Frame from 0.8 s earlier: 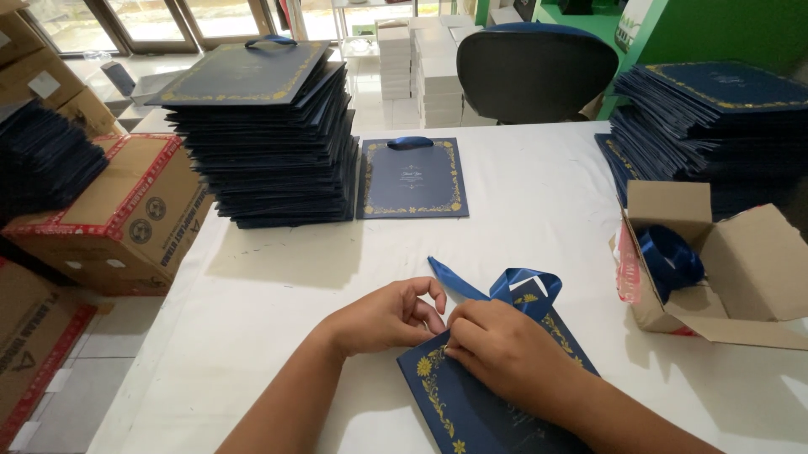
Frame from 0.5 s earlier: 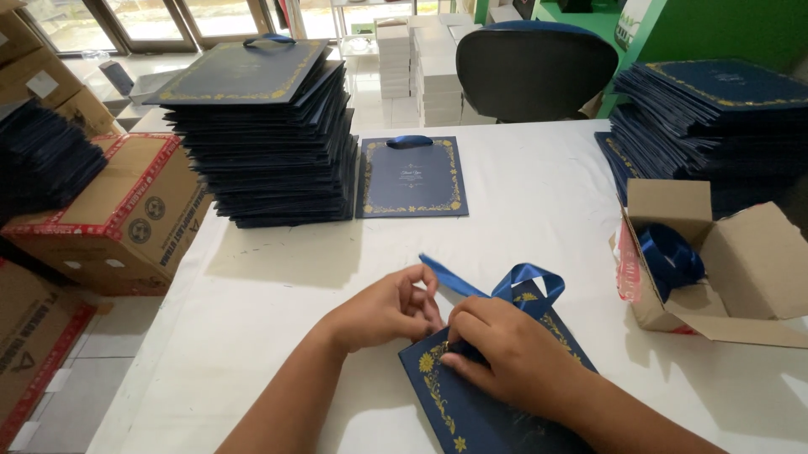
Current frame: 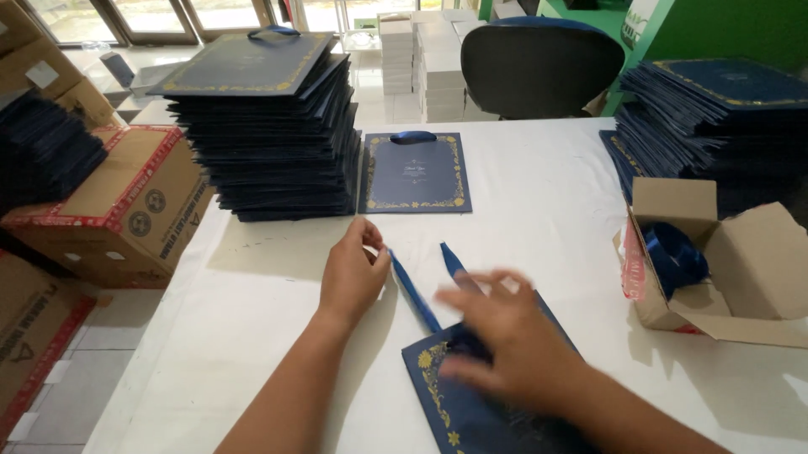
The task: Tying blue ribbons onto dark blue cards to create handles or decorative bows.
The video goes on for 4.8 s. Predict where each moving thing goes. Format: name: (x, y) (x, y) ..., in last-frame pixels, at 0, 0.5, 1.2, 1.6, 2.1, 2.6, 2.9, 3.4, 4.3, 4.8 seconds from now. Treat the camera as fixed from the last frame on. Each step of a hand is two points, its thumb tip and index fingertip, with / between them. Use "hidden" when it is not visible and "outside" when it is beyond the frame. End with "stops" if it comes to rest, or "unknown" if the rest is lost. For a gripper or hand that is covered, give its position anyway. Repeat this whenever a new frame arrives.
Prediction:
dark blue card bag with gold border: (511, 399) (526, 402) (504, 420) (500, 421) (496, 407) stops
blue satin ribbon strip: (432, 315) (471, 319) (477, 315) (473, 316) (474, 312) (472, 306) (470, 306) (470, 308) (469, 302) (467, 296)
left hand: (384, 250)/(377, 243) (434, 324)/(404, 330) (432, 304)/(424, 314) (427, 290)/(419, 291) (415, 258)/(413, 276) (443, 243)/(420, 252) (441, 285)/(396, 314) (434, 295)/(409, 308) (436, 287)/(423, 285) (434, 257)/(433, 253)
right hand: (446, 362)/(443, 296) (501, 290)/(501, 288) (503, 300)/(506, 305) (500, 279)/(505, 284) (498, 255)/(502, 263) (479, 265)/(489, 265) (492, 289)/(508, 294) (491, 283)/(497, 291) (486, 275)/(498, 274) (480, 251)/(470, 239)

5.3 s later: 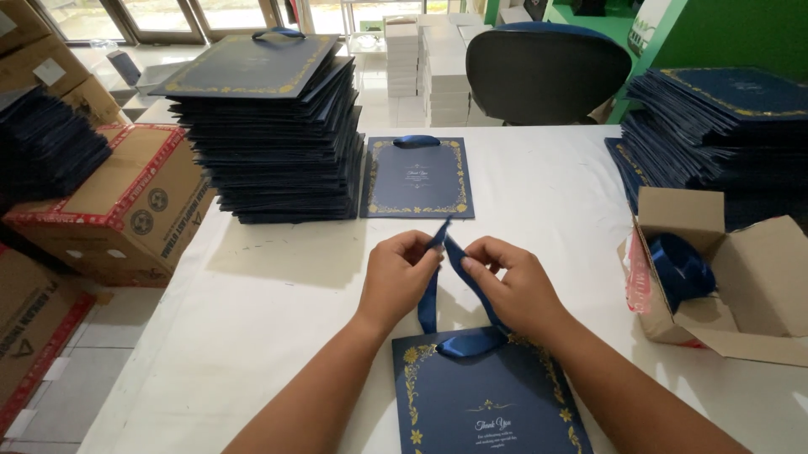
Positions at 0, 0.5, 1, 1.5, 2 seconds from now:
left hand: (438, 251)/(444, 248) (441, 247)/(451, 249) (461, 258)/(468, 250) (453, 246)/(459, 241) (449, 245)/(454, 240)
right hand: (466, 264)/(459, 261) (466, 261)/(461, 257) (469, 254)/(467, 243) (458, 258)/(454, 258) (457, 260)/(457, 259)

